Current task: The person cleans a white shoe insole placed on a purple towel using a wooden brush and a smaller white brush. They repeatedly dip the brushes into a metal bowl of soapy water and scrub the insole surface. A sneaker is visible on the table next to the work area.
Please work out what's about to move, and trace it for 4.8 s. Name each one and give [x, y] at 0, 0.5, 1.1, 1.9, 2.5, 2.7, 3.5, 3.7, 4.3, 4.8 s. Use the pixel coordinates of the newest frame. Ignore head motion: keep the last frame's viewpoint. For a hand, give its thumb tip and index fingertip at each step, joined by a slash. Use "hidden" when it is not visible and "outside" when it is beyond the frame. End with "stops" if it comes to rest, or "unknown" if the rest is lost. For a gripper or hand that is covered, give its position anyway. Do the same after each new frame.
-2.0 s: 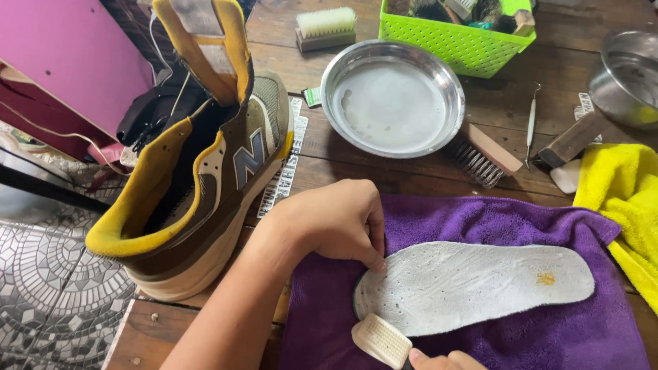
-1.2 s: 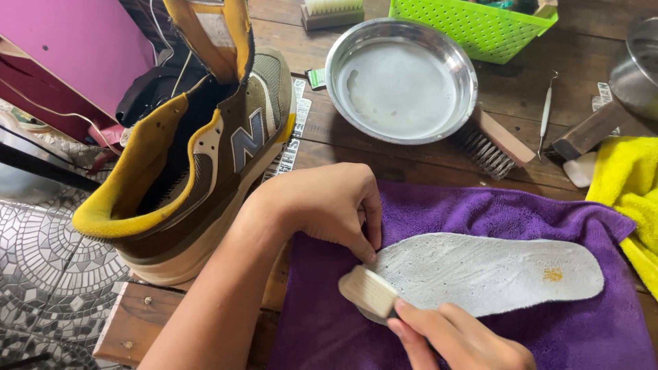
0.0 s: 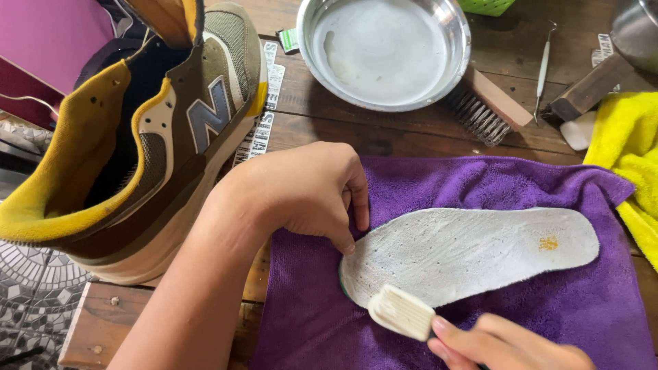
white shoe insole: [469, 252] [471, 253] [474, 250] [474, 252] [469, 249] [468, 249] [465, 245] [457, 251] [467, 244] [456, 255]
small white brush with black handle: [424, 324] [416, 306] [393, 295] [395, 302] [415, 301] [414, 299] [476, 284] [526, 272] [490, 266] [529, 244]
left hand: [343, 252]/[357, 236] [345, 253]/[355, 238] [335, 250]/[341, 250] [350, 262]/[343, 262] [351, 284]/[337, 274] [349, 287]/[335, 275] [353, 283]/[332, 265] [352, 283]/[332, 264] stops
right hand: [430, 320]/[425, 318] [430, 320]/[423, 311] [402, 302]/[400, 301] [402, 312]/[403, 307] [408, 302]/[443, 309] [405, 301]/[448, 311] [479, 291]/[520, 295] [522, 281]/[546, 274] [485, 272]/[519, 273] [534, 252]/[561, 251]

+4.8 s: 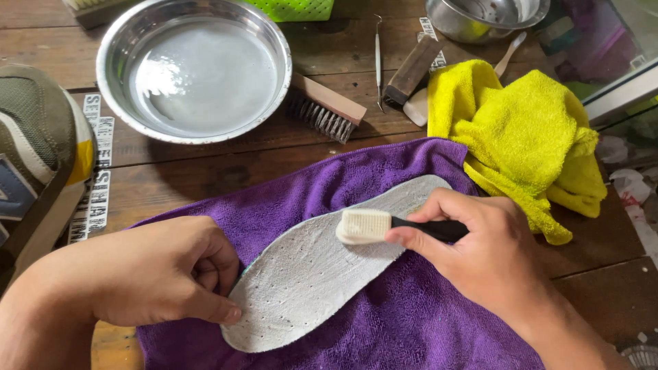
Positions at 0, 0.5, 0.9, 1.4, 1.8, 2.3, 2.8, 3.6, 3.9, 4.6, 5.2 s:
white shoe insole: [334, 259] [336, 263] [333, 255] [333, 252] [325, 260] [329, 258] [336, 248] [338, 259] [336, 254] [341, 249] [339, 245]
small white brush with black handle: [395, 227] [403, 227] [465, 189] [468, 185] [378, 211] [356, 203] [423, 183] [424, 189] [424, 191] [430, 183] [433, 194]
left hand: [233, 323]/[200, 311] [237, 323]/[197, 312] [235, 323]/[193, 310] [229, 314]/[188, 308] [255, 278]/[211, 293] [257, 283]/[207, 285] [257, 281]/[209, 288] [255, 287]/[203, 289] [258, 285]/[207, 292] [258, 282]/[207, 288] [255, 260]/[205, 274]
right hand: [399, 234]/[422, 225] [403, 235]/[433, 226] [460, 195]/[490, 201] [463, 187]/[492, 187] [384, 229]/[395, 203] [339, 188]/[387, 184] [407, 181]/[434, 165] [391, 153]/[437, 161] [388, 153]/[438, 163] [392, 147]/[448, 161] [433, 201]/[449, 184]

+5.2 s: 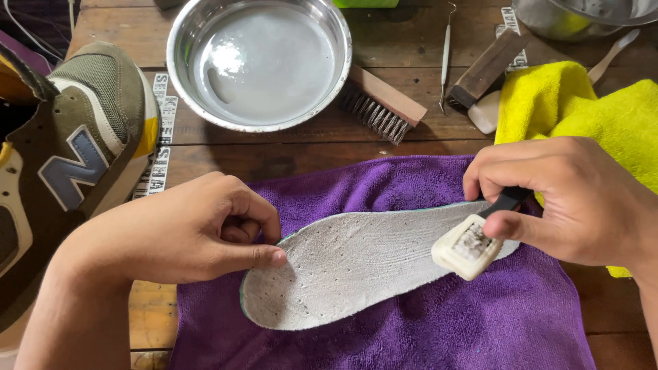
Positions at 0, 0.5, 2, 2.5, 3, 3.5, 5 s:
white shoe insole: [375, 259] [371, 253] [337, 290] [325, 292] [299, 274] [289, 253] [346, 306]
small white brush with black handle: [488, 221] [461, 220] [451, 260] [396, 240] [319, 237] [322, 271] [320, 233]
left hand: [290, 260]/[242, 267] [286, 235]/[276, 239] [281, 218]/[278, 226] [239, 237]/[247, 232] [244, 238]/[238, 220] [245, 240]/[231, 220] [256, 249]/[248, 226]
right hand: [488, 231]/[508, 211] [477, 229]/[469, 214] [448, 273]/[492, 281] [405, 253]/[397, 230] [331, 241]/[327, 222] [342, 242]/[352, 258] [333, 233]/[322, 223]

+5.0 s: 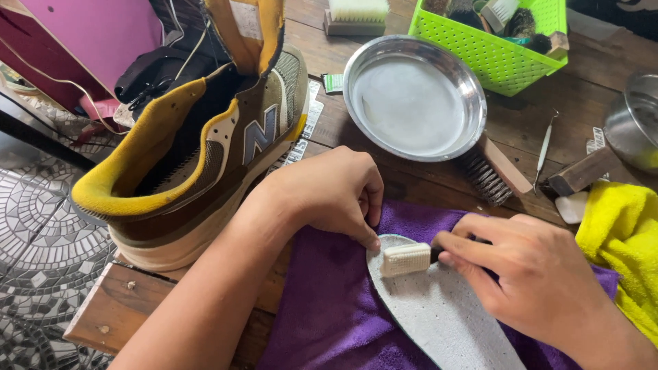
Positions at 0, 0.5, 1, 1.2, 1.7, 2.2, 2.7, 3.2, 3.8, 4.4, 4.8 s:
white shoe insole: [450, 324] [455, 327] [459, 317] [461, 322] [460, 323] [463, 338] [471, 319] [464, 332] [456, 321] [465, 340] [463, 326]
small white brush with black handle: [432, 255] [413, 258] [433, 261] [421, 257] [443, 280] [427, 282] [408, 286] [419, 313] [432, 344] [444, 253] [445, 256]
left hand: [373, 250]/[368, 229] [370, 239]/[370, 229] [364, 235]/[372, 231] [370, 237]/[373, 231] [374, 246]/[375, 230] [373, 246]/[375, 229] [366, 242]/[374, 229] [368, 243]/[375, 231] [373, 251]/[375, 234] [376, 249]/[376, 239] [372, 243]/[375, 242]
right hand: [446, 259]/[436, 248] [422, 262]/[428, 260] [438, 268]/[445, 269] [427, 258]/[433, 261] [444, 290]/[453, 287] [430, 299]/[432, 276] [418, 312]/[411, 282] unknown

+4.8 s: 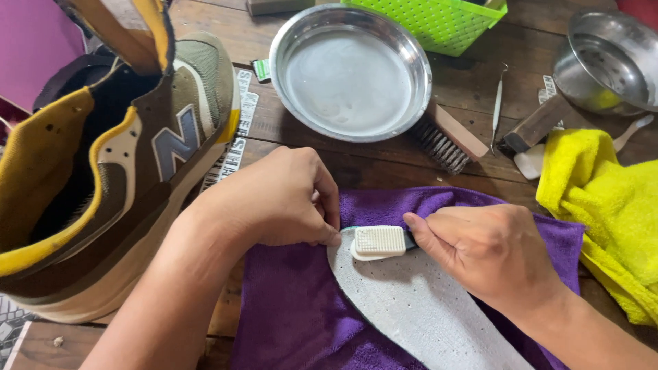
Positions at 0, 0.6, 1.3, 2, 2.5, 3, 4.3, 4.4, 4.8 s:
white shoe insole: [432, 313] [441, 318] [441, 310] [440, 310] [438, 301] [440, 312] [418, 302] [412, 298] [407, 298]
small white brush with black handle: [407, 239] [411, 241] [442, 242] [447, 236] [475, 244] [502, 233] [479, 250] stops
wooden brush with dark bristles: [450, 137] [450, 137] [450, 137] [450, 137] [450, 137] [450, 137] [447, 136] [446, 136] [476, 131]
left hand: [328, 242]/[331, 240] [341, 246]/[332, 239] [347, 246]/[337, 245] [347, 246]/[338, 240] [344, 242]/[340, 238] [341, 256]/[330, 257] [345, 247]/[336, 243] stops
right hand: [411, 223]/[456, 257] [417, 222]/[454, 260] [447, 223]/[483, 258] [449, 215]/[487, 245] [480, 220]/[520, 249] [504, 284]/[522, 260] [447, 152]/[465, 142] [448, 154]/[474, 147] [475, 147]/[467, 115]

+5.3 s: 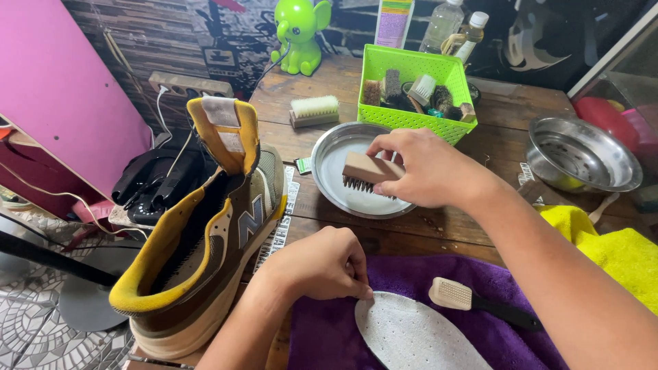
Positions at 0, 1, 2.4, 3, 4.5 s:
white shoe insole: [424, 339] [419, 341] [424, 346] [426, 349] [407, 355]
wooden brush with dark bristles: [372, 174] [377, 178] [430, 175] [451, 185] [383, 313]
left hand: [368, 297]/[361, 291] [362, 292]/[361, 291] [365, 299]/[358, 293] [364, 299]/[358, 292] [350, 300]/[347, 293]
right hand: [376, 192]/[369, 161] [383, 194]/[378, 167] [434, 193]/[433, 157] [456, 202]/[450, 169] [393, 331]/[381, 302]

